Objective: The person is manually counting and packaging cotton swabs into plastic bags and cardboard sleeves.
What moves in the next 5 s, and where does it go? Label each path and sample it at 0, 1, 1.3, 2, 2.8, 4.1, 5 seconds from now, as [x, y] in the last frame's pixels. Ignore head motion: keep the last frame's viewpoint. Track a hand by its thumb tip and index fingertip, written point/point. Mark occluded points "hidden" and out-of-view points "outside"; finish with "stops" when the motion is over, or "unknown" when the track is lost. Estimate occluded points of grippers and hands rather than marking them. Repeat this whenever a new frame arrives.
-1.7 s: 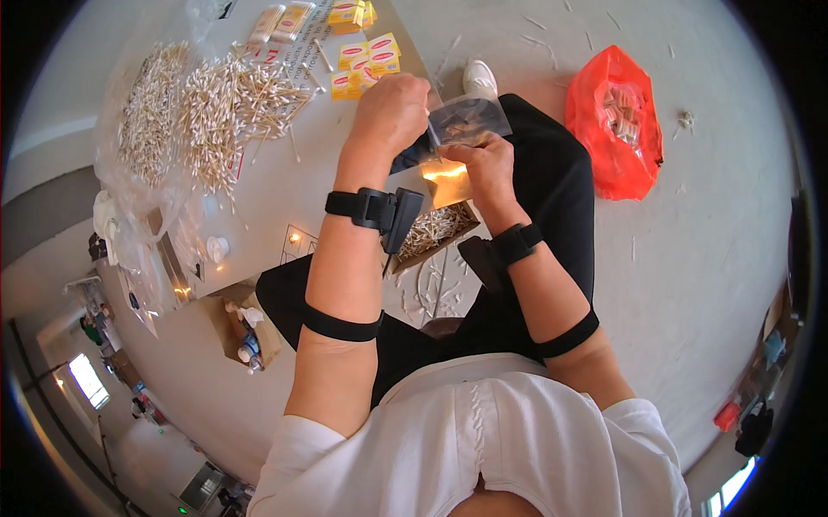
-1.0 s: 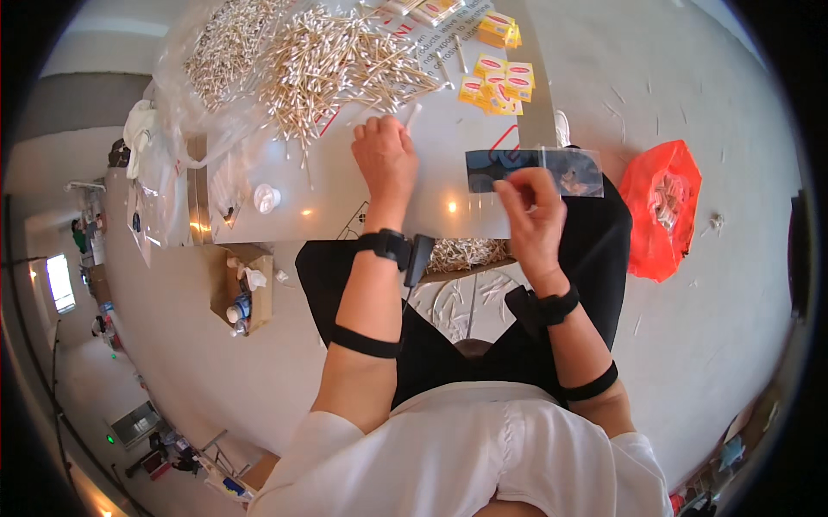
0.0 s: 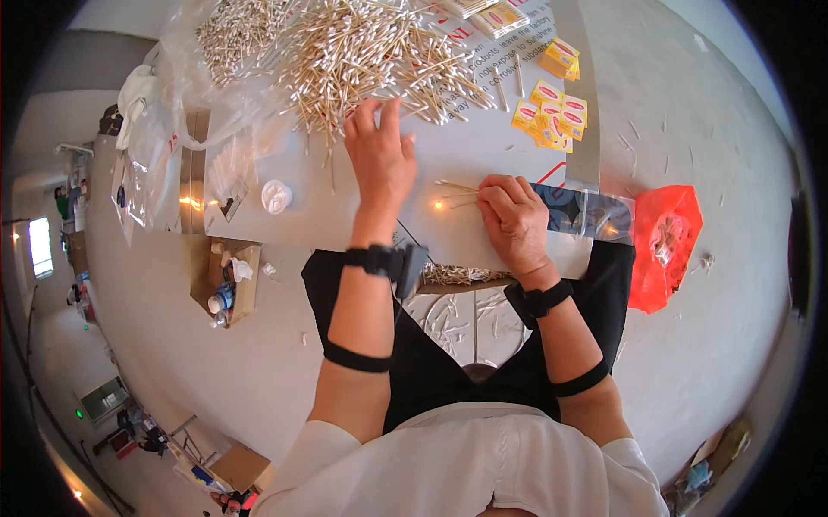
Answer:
bunch of cotton swabs: [462, 194] [466, 185] [475, 182] [458, 180] [471, 175] [477, 181] [474, 185]
left hand: [408, 135]/[402, 108] [461, 118]/[465, 109] [468, 150]/[472, 137] [442, 122]/[438, 115] [439, 144]/[423, 114] [454, 158]/[455, 135] [449, 155]/[444, 153]
right hand: [485, 203]/[487, 198] [487, 207]/[492, 189] [496, 195]/[509, 173] [474, 165]/[471, 161] [495, 145]/[493, 123] [518, 155]/[518, 152] [531, 179]/[534, 178]

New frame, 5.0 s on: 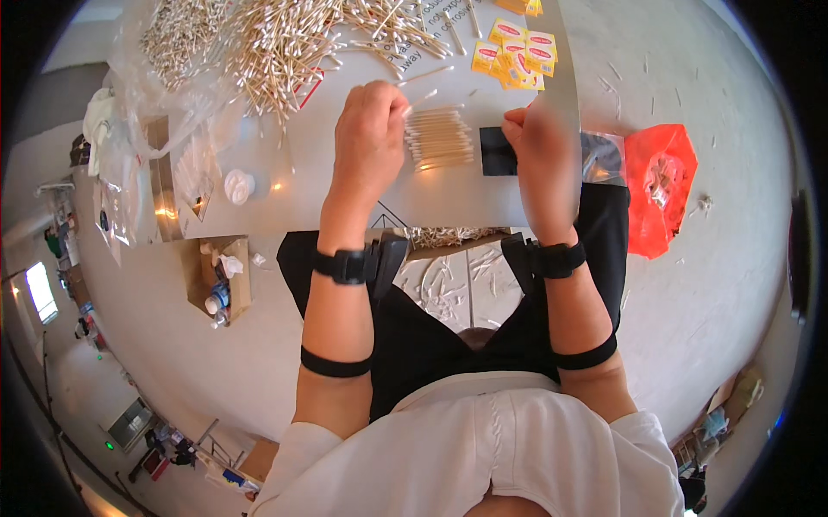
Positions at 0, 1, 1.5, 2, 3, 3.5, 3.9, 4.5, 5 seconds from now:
bunch of cotton swabs: [439, 138] [443, 135] [450, 135] [467, 142] stops
left hand: [407, 111]/[401, 109] [419, 112]/[425, 100] [405, 104]/[397, 73] [498, 181]/[458, 112] [408, 114]/[396, 78] [483, 203]/[468, 140] [480, 195]/[454, 133] [404, 115]/[399, 81] [479, 181]/[438, 115]
right hand: [503, 125]/[506, 123] [474, 194]/[474, 195] [485, 88]/[468, 71] [581, 121]/[547, 99] [523, 104]/[499, 77] [566, 148]/[543, 132] [559, 149]/[535, 129] [539, 107]/[511, 83] [509, 213]/[507, 211]

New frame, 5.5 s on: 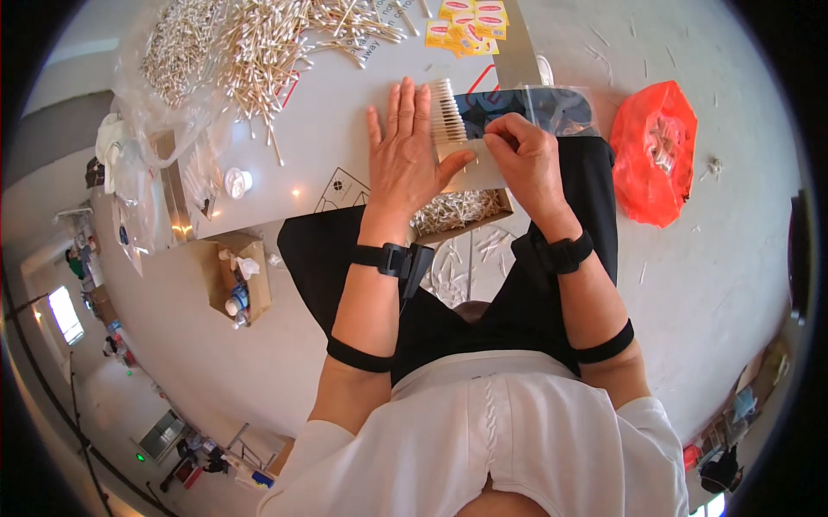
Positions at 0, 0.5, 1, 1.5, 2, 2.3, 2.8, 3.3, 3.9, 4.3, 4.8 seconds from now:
right hand: [488, 138]/[491, 134] [496, 142]/[499, 138] [492, 149]/[494, 144] [485, 137]/[486, 132] [475, 133]/[473, 128] [474, 135]/[473, 131] [473, 135]/[472, 131] [472, 129]/[467, 115] [471, 128]/[467, 117] [468, 124]/[466, 113] [461, 101]/[461, 100]

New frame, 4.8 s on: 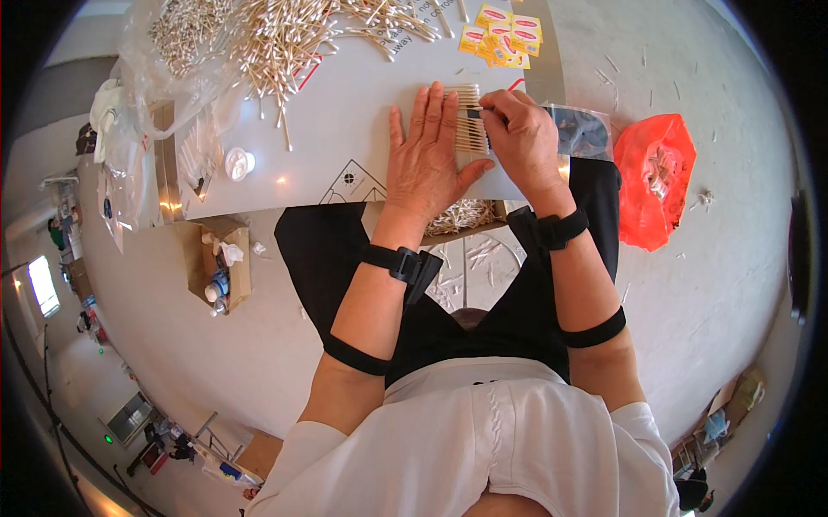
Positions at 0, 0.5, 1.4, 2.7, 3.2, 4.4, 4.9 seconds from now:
clear plastic bag: [582, 133] [582, 133] [582, 133] [600, 126] [567, 121] [573, 129] [571, 128]
dark patterned card strip: [560, 131] [560, 131] [560, 131] [544, 121] [534, 123] [532, 129] [531, 129]
bunch of cotton swabs: [462, 119] [461, 120] [465, 126] [510, 121] [525, 120] [535, 129] [538, 127]
right hand: [485, 109]/[485, 108] [485, 111]/[483, 106] [485, 144]/[479, 108] [548, 131]/[554, 131] [550, 128]/[558, 131] [560, 116]/[560, 116] [568, 117]/[561, 116]

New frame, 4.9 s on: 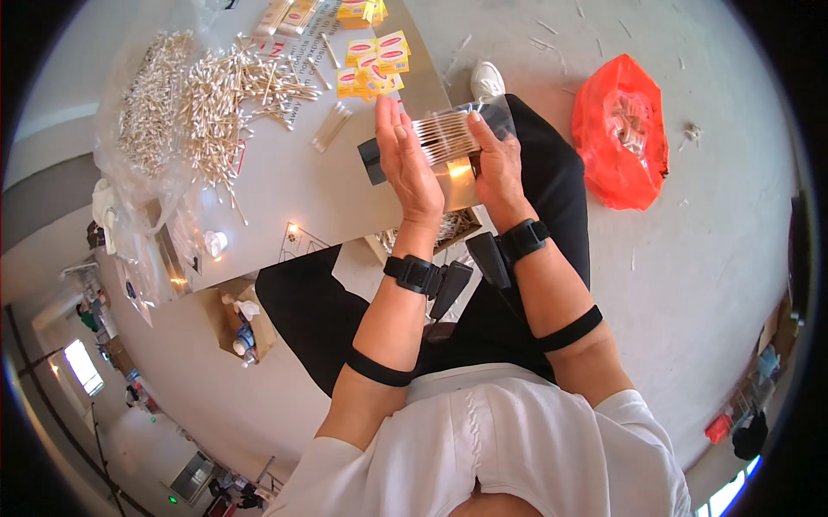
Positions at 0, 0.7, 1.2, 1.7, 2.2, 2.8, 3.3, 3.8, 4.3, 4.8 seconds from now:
yellow paper label: hidden [372, 76] [364, 79] [427, 151] [422, 177] [421, 144] [425, 137] [444, 135] stops
left hand: [395, 130]/[383, 97] [375, 85]/[358, 68] [357, 81]/[349, 69] [421, 144]/[421, 148] [416, 173]/[412, 181] [411, 141]/[405, 150] [415, 133]/[409, 145] [432, 132]/[423, 147] [443, 171]/[397, 129] [462, 170]/[404, 124]
right hand: [473, 113]/[468, 114] [485, 116]/[474, 118] [476, 116]/[468, 120] [460, 153]/[469, 141] [474, 160]/[475, 178] [467, 115]/[466, 113] [467, 115]/[466, 114] [469, 114]/[469, 117] [477, 111]/[471, 115] [478, 110]/[470, 116]

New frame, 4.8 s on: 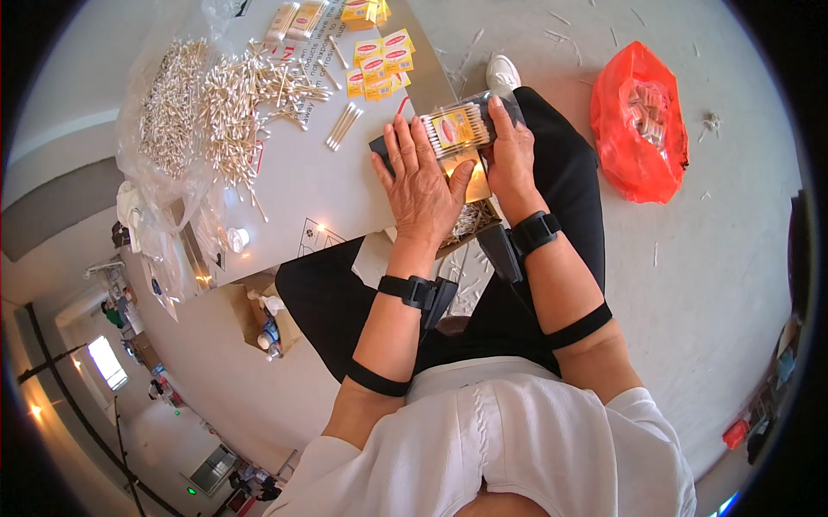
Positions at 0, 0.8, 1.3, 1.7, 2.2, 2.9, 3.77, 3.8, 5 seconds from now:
small bunch of cotton swabs: [344, 125] [344, 125] [344, 125] [344, 123] [346, 131] [341, 169] [341, 168] [341, 168] [353, 155]
left hand: [472, 163]/[412, 120] [468, 165]/[405, 124] [426, 171]/[377, 141] [350, 135]/[330, 117] [295, 122]/[289, 105] [300, 147]/[291, 140] [326, 201]/[325, 201] [314, 189]/[314, 190] [377, 154]/[335, 123]
right hand: [485, 102]/[478, 109] [492, 114]/[486, 123] [523, 124]/[519, 141] [407, 160]/[411, 152] [376, 121]/[363, 115] [380, 179]/[370, 165] [380, 173]/[370, 156] [380, 173]/[370, 155] [393, 150]/[385, 138]

